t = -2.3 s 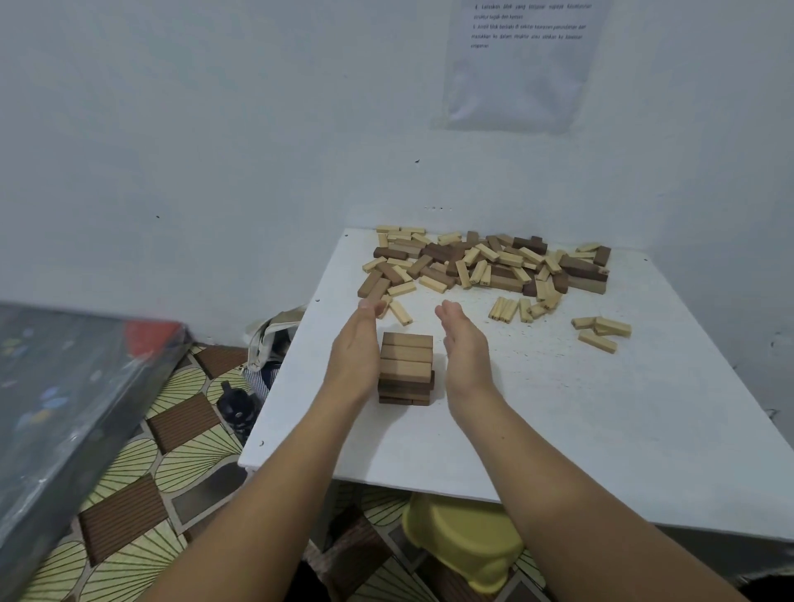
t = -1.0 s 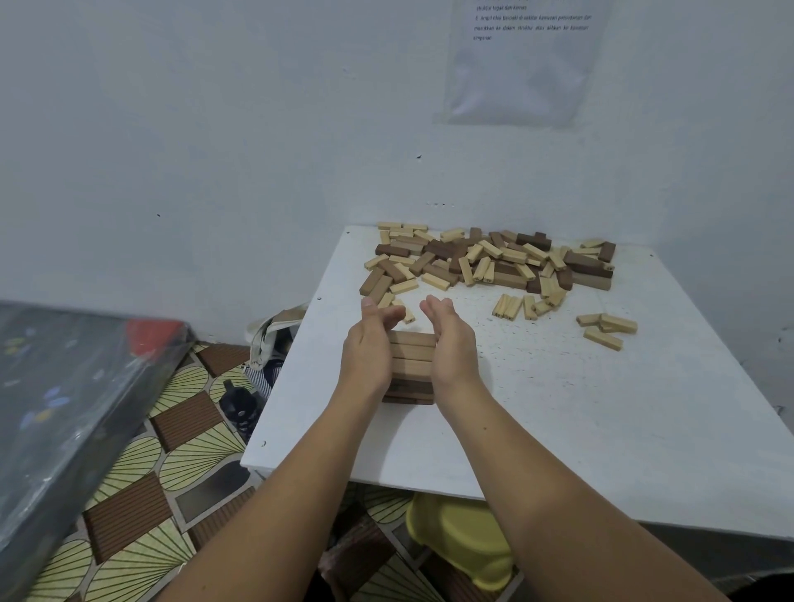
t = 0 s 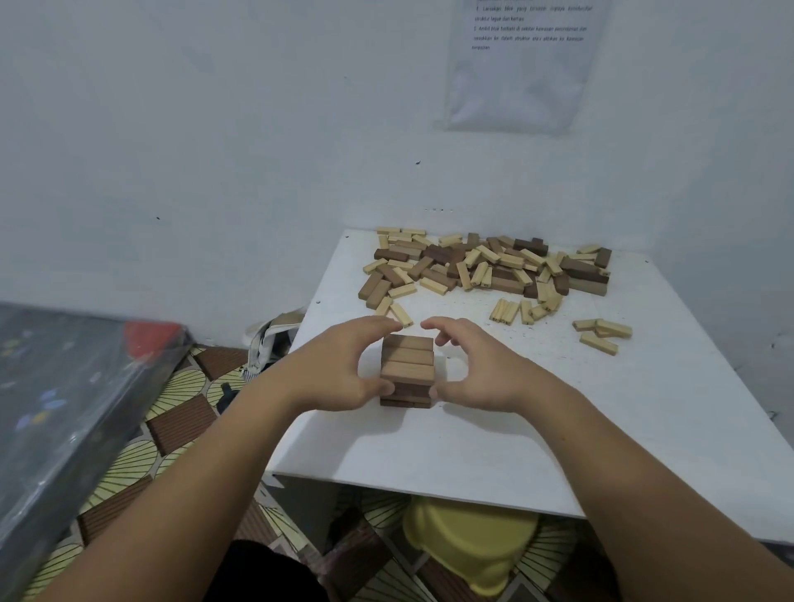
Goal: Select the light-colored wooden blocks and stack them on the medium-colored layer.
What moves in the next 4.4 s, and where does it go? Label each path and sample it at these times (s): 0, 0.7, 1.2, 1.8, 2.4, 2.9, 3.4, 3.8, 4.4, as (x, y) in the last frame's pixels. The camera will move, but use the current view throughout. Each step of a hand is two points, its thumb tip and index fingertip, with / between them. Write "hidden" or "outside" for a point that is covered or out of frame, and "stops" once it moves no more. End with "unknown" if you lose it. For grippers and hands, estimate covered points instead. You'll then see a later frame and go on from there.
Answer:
left hand: (390, 381)/(400, 317) (394, 382)/(400, 317) (378, 309)/(409, 317) (377, 312)/(399, 306) (375, 315)/(394, 306) (471, 295)/(475, 258) (523, 273)/(499, 269) (504, 285)/(507, 273) (517, 293)/(503, 281)
right hand: (432, 391)/(421, 325) (427, 386)/(417, 326) (445, 313)/(427, 308) (438, 322)/(421, 318) (441, 319)/(427, 315) (576, 331)/(570, 305) (591, 286)/(572, 257) (579, 276)/(567, 254) (589, 281)/(581, 279)

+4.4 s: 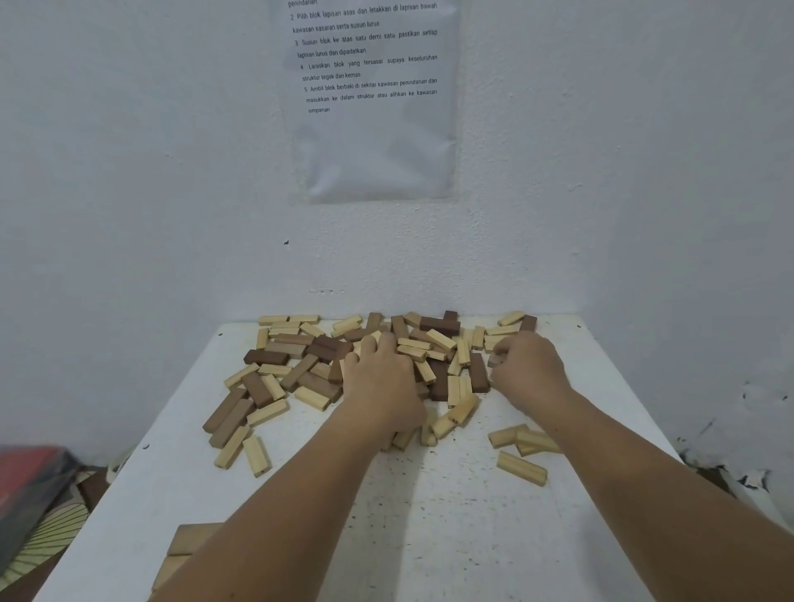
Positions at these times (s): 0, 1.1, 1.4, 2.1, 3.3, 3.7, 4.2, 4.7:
dark brown wooden block: hidden (448, 577) outside outside outside outside outside outside
tan wooden block: hidden (466, 585) outside outside outside outside outside outside
grayish tan wooden block: hidden (506, 516) outside outside outside outside outside outside
left hand: (416, 398)/(402, 379) (483, 583)/(456, 561) outside outside/(428, 572) outside/(417, 586) outside/(378, 569) outside outside
right hand: (507, 368)/(499, 363) (498, 512)/(490, 482) outside/(477, 551) outside/(447, 594) outside/(419, 584) outside/(455, 588) outside outside

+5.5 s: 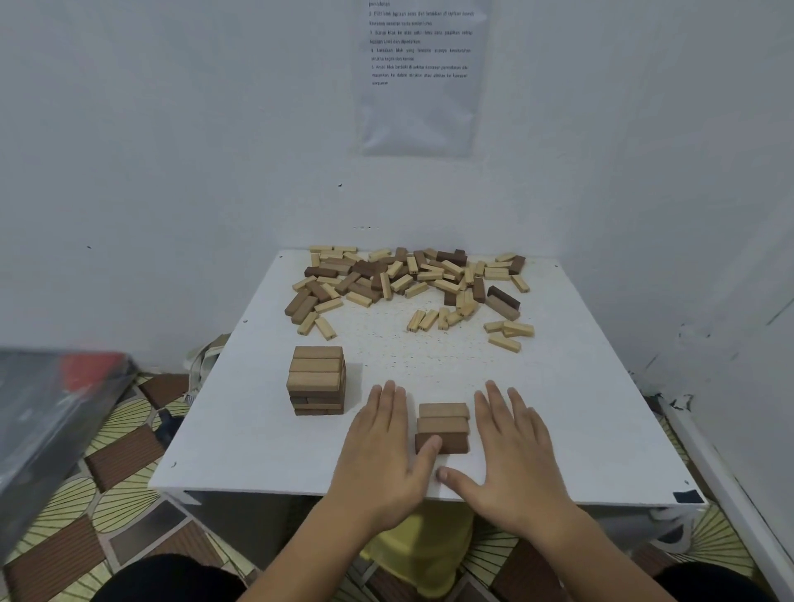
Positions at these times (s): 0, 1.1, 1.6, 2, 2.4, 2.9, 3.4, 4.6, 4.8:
left hand: (434, 434)/(400, 381) (414, 363)/(408, 346) (426, 359)/(431, 351) (435, 444)/(436, 373) (408, 365)/(408, 349) (422, 365)/(428, 352) (434, 444)/(429, 375) (442, 450)/(436, 385) (441, 448)/(439, 383)
right hand: (442, 460)/(480, 385) (476, 379)/(472, 357) (469, 377)/(460, 355) (469, 451)/(467, 377) (481, 381)/(478, 356) (468, 383)/(464, 357) (463, 443)/(461, 378) (460, 445)/(458, 388) (461, 446)/(457, 389)

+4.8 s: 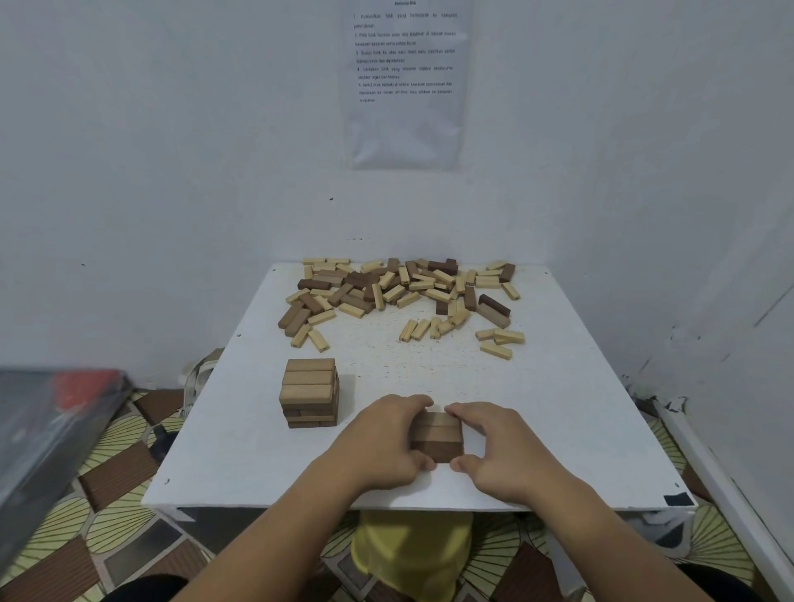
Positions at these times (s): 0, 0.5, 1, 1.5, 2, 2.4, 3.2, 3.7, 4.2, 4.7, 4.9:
left hand: (434, 457)/(430, 392) (432, 459)/(429, 394) (426, 404)/(417, 374) (395, 365)/(419, 362) (408, 370)/(420, 360) (424, 463)/(432, 410) (427, 459)/(432, 416) (413, 454)/(429, 405) (428, 457)/(431, 412) (422, 452)/(427, 415) (423, 452)/(429, 410)
right hand: (453, 454)/(449, 397) (452, 455)/(447, 397) (456, 414)/(465, 381) (458, 378)/(453, 364) (462, 386)/(459, 363) (445, 451)/(442, 394) (441, 452)/(439, 405) stops

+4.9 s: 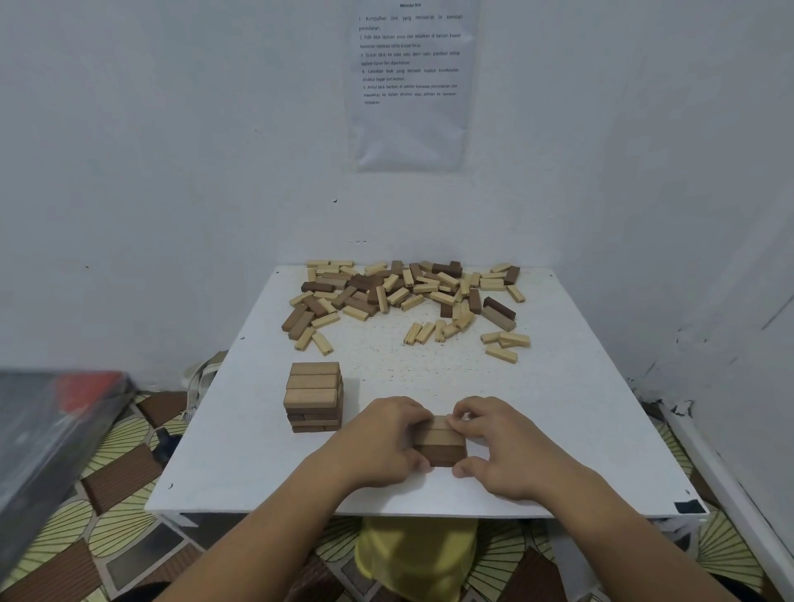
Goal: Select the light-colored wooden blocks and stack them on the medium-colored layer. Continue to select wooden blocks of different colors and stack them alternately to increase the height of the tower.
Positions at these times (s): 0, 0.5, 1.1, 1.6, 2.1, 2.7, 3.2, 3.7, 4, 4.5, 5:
dark brown wooden block: (440, 456) (442, 455) (357, 391) (305, 386) stops
tan wooden block: (439, 437) (440, 437) (360, 372) (312, 370) (313, 374) (313, 374) (315, 373) (317, 374) (315, 374) (301, 381) (301, 381)
grayish tan wooden block: (439, 422) (440, 422) (358, 356) (312, 357) (313, 362) (313, 361) (314, 362) (317, 362) (318, 361) (305, 368) (305, 368)
left hand: (428, 458)/(435, 415) (432, 460)/(435, 419) (345, 405)/(348, 353) (294, 399)/(295, 353) (293, 399)/(297, 355) (295, 398)/(298, 356) (297, 397)/(307, 346) (297, 400)/(312, 349) (299, 402)/(314, 344) (389, 337)/(391, 311) (444, 303)/(451, 302)
right hand: (447, 460)/(443, 409) (448, 459)/(442, 413) (371, 405)/(369, 364) (317, 394)/(319, 364) (317, 399)/(320, 369) (318, 399)/(319, 368) (320, 399)/(319, 366) (321, 399)/(318, 364) (316, 400)/(314, 348) (449, 340)/(440, 322) (499, 297)/(493, 291)

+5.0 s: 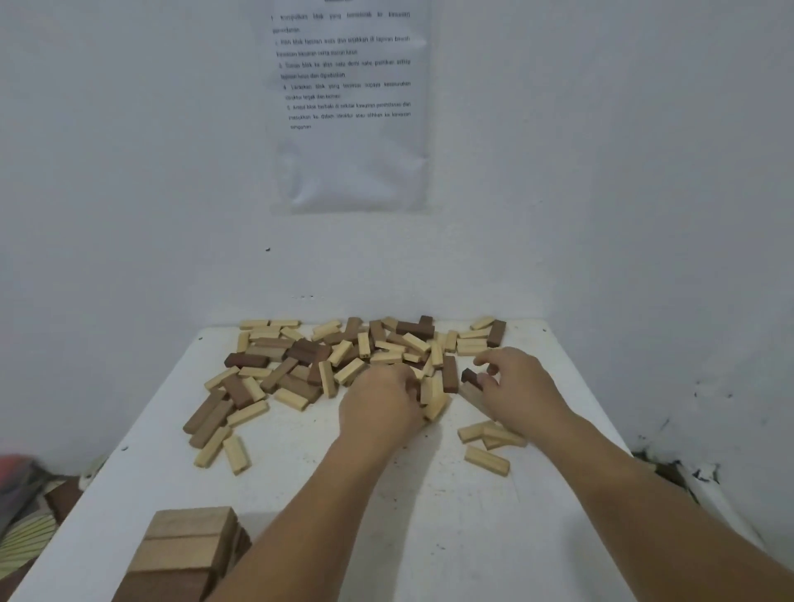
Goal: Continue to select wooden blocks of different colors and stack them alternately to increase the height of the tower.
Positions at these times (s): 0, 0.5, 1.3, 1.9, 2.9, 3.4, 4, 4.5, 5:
dark brown wooden block: (413, 387) (419, 380) (420, 388) (415, 491) (417, 492) (405, 527) outside outside outside
dark brown wooden block: (471, 377) (474, 391) (469, 420) (450, 481) (444, 489) (436, 523) outside stops
reddish brown wooden block: (450, 374) (450, 374) (450, 374) (450, 374) (450, 359) (455, 494) outside outside outside
left hand: (407, 387)/(417, 382) (409, 397)/(420, 376) (406, 403)/(421, 377) (429, 523)/(429, 459) (453, 519)/(418, 412) (443, 562)/(417, 451) outside/(386, 531) outside/(376, 534) outside/(392, 523)
right hand: (480, 374)/(473, 363) (479, 386)/(467, 368) (466, 411)/(461, 385) (450, 470)/(448, 436) (454, 374)/(457, 358) (453, 485)/(460, 463) outside/(434, 559) outside/(399, 531) outside/(405, 539)

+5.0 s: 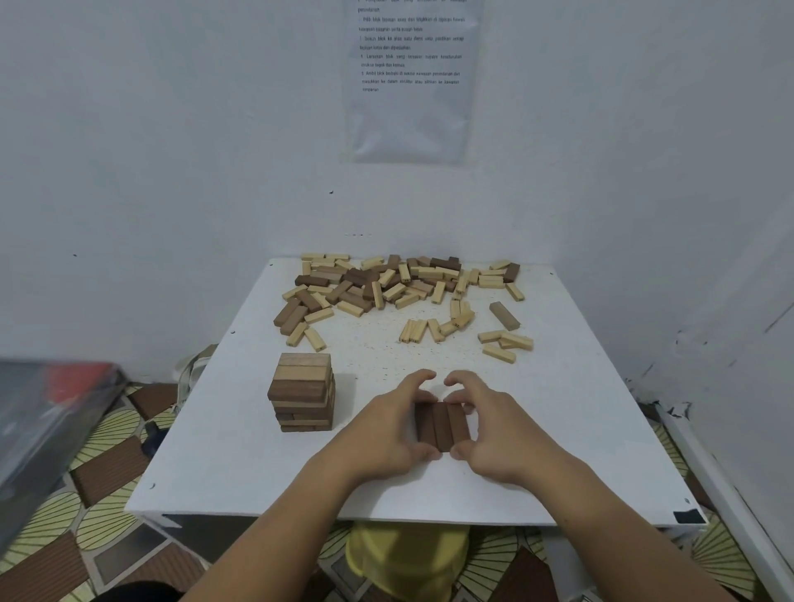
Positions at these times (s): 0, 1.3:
dark brown wooden block: (426, 425) (426, 449)
reddish brown wooden block: (459, 423) (426, 416)
left hand: (438, 452)/(435, 371) (396, 441)/(403, 392)
right hand: (452, 447)/(444, 380) (429, 459)/(425, 411)

